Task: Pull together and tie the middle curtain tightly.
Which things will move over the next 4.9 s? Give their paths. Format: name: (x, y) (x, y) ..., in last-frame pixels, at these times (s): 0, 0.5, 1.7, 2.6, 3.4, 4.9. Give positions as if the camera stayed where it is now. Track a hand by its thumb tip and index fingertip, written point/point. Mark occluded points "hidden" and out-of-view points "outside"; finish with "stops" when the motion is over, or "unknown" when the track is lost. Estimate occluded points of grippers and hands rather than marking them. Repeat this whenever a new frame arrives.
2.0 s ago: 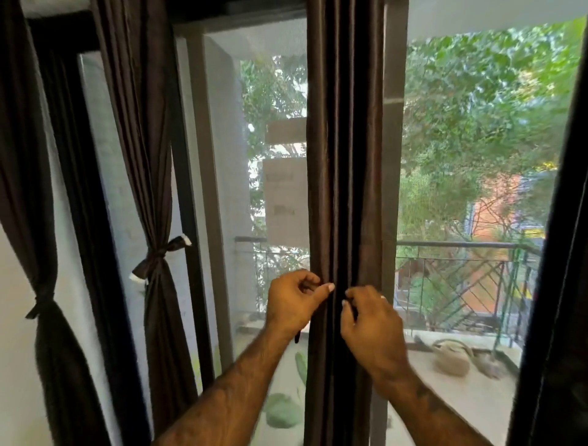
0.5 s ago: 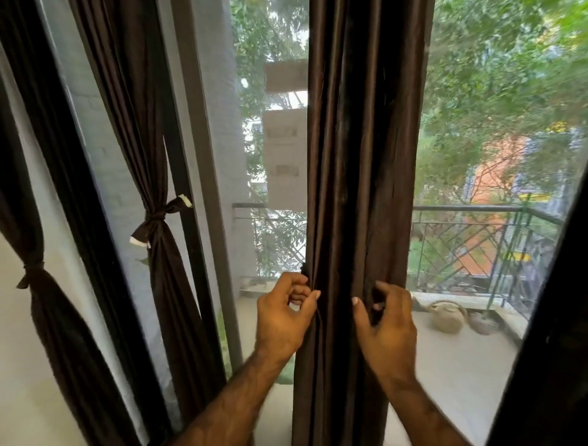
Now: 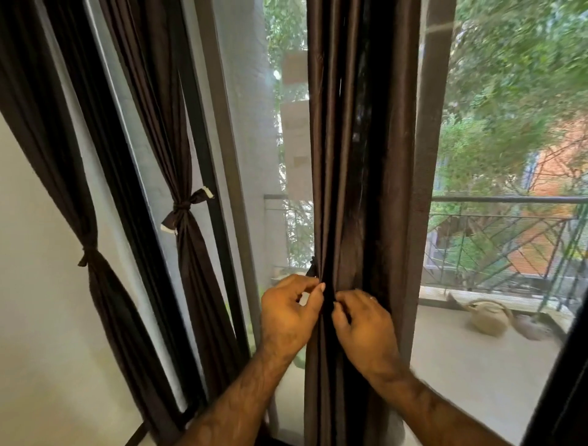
dark brown curtain: (354, 235) (358, 236) (361, 244) (360, 247) (356, 252) (363, 258)
left hand: (320, 284)/(320, 278) (325, 291)/(326, 288) (339, 302)/(341, 299) (341, 304)/(339, 303) (339, 304)/(340, 306) (348, 299)/(346, 304)
right hand: (340, 304)/(337, 298) (324, 332)/(323, 328) (344, 334)/(343, 324) (372, 312)/(390, 294) (362, 324)/(360, 304) (361, 324)/(360, 299)

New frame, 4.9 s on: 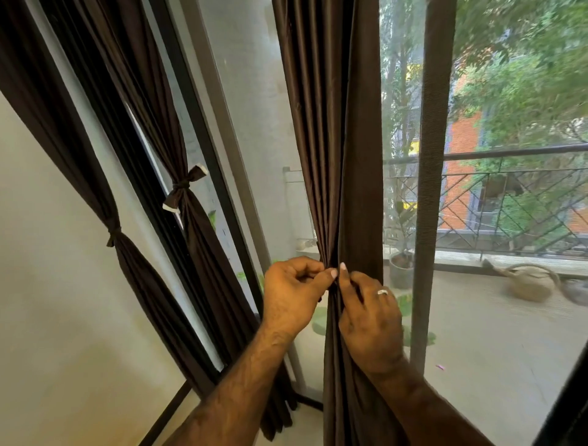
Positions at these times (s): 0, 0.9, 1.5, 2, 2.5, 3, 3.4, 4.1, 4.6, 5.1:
dark brown curtain: (349, 225) (325, 217) (308, 218) (303, 218) (305, 220) (312, 218) (318, 217) (317, 216) (307, 217) (307, 217)
left hand: (332, 268)/(330, 274) (306, 258)/(306, 262) (298, 254)/(295, 257) (288, 249)/(286, 250) (293, 253)/(289, 264) (303, 258)/(299, 269) (311, 259)/(309, 268) (315, 257)/(316, 264) (308, 265)/(300, 276) (308, 257)/(310, 263)
right hand: (349, 293)/(349, 268) (355, 278)/(353, 275) (310, 296)/(305, 274) (315, 262)/(319, 253) (330, 263)/(332, 261) (334, 254)/(340, 250) (340, 264)/(342, 261) (328, 281)/(325, 267) (339, 255)/(345, 231) (322, 283)/(318, 275)

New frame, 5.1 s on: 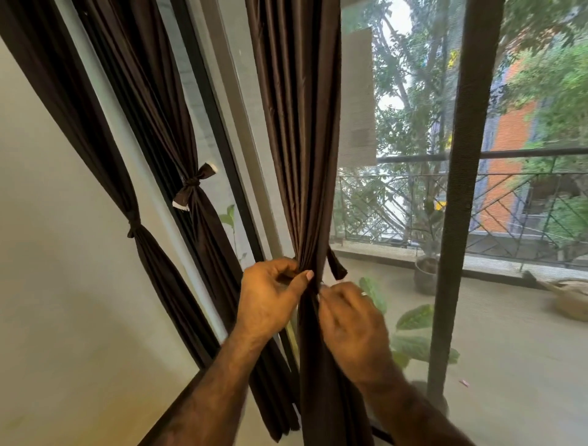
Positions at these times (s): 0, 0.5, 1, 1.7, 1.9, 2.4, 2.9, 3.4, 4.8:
dark brown curtain: (311, 225) (312, 229) (290, 232) (308, 230) (314, 235) (320, 233) (326, 234) (325, 232) (320, 210)
brown fabric tieback: (336, 266) (336, 266) (325, 262) (333, 293) (343, 301) (333, 304) (318, 288) (288, 294) (308, 259)
left hand: (309, 271)/(310, 278) (314, 275)/(316, 278) (287, 287)/(294, 272) (311, 272)/(309, 271) (317, 278)/(317, 280) (319, 280)/(304, 267) (321, 284)/(318, 278) (298, 282)/(311, 274) (333, 249)/(330, 257)
right hand: (323, 299)/(320, 289) (325, 306)/(322, 288) (326, 274)/(326, 259) (321, 300)/(332, 274) (343, 279)/(337, 262) (320, 278)/(324, 274) (332, 273)/(327, 281) (344, 279)/(330, 269) (342, 300)/(330, 291)

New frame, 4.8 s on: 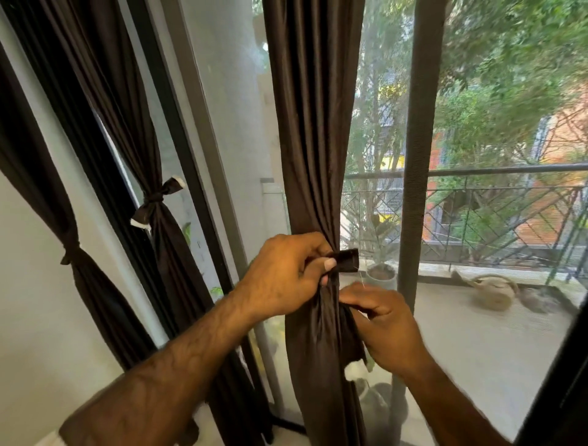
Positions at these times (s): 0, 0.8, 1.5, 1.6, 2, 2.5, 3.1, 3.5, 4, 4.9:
dark brown curtain: (314, 221) (316, 218) (325, 225) (326, 224) (333, 226) (328, 225) (333, 225) (334, 219) (330, 224) (326, 225)
brown fabric tieback: (342, 262) (338, 266) (338, 274) (337, 272) (342, 271) (339, 276) (336, 275) (337, 270) (335, 268) (333, 276)
left hand: (332, 256)/(330, 264) (323, 262)/(328, 266) (324, 278)/(326, 256) (325, 275)/(327, 256) (330, 277)/(323, 277) (323, 281)/(330, 251) (334, 283)/(332, 282) (348, 298)/(341, 272) (326, 272)/(333, 262) (318, 285)/(321, 280)
right hand: (337, 306)/(328, 298) (338, 273)/(344, 268) (333, 269)/(352, 281) (335, 271)/(350, 280) (343, 263)/(354, 283) (338, 269)/(352, 287) (342, 265)/(346, 274) (342, 256)/(345, 268) (338, 254)/(343, 267) (333, 258)/(336, 274)

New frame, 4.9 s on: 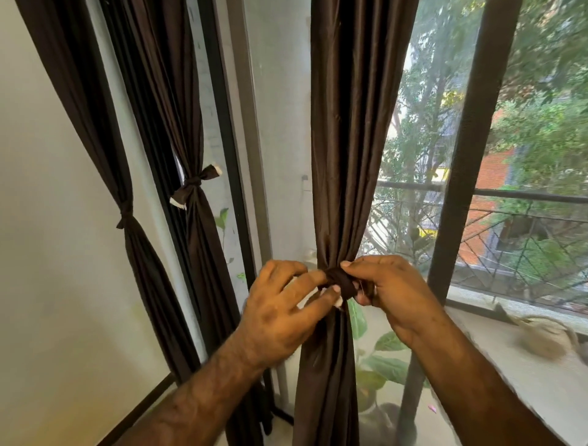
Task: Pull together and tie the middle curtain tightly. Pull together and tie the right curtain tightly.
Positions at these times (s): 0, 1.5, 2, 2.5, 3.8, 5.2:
dark brown curtain: (528, 408) (528, 408) (528, 408) hidden hidden outside
left hand: (324, 288)/(327, 283) (433, 292)/(422, 279) unknown
right hand: (344, 264)/(345, 280) (553, 315)/(575, 339) unknown

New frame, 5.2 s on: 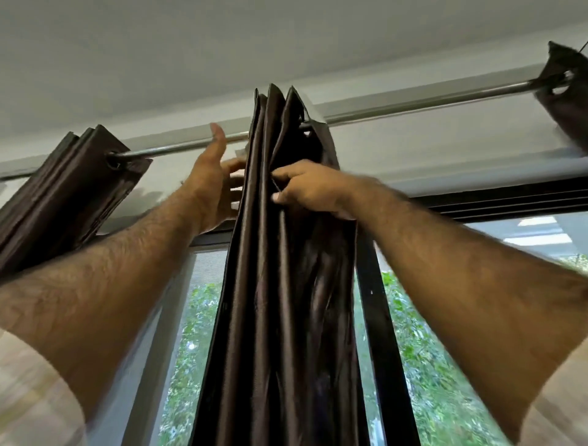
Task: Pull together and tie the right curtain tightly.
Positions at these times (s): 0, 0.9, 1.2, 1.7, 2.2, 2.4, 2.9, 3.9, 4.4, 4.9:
dark brown curtain: (289, 276) (253, 237) (242, 264) (226, 310) (140, 415) outside outside outside outside outside
left hand: (218, 120)/(264, 168) (208, 96)/(242, 129) (192, 110)/(241, 140) (182, 168)/(232, 208) (138, 268)/(207, 301) (137, 325)/(215, 362) outside unknown
right hand: (278, 198)/(266, 193) (305, 101)/(295, 121) (318, 121)/(298, 144) (306, 185)/(287, 206) (295, 272)/(271, 294) (258, 343)/(241, 346) outside unknown

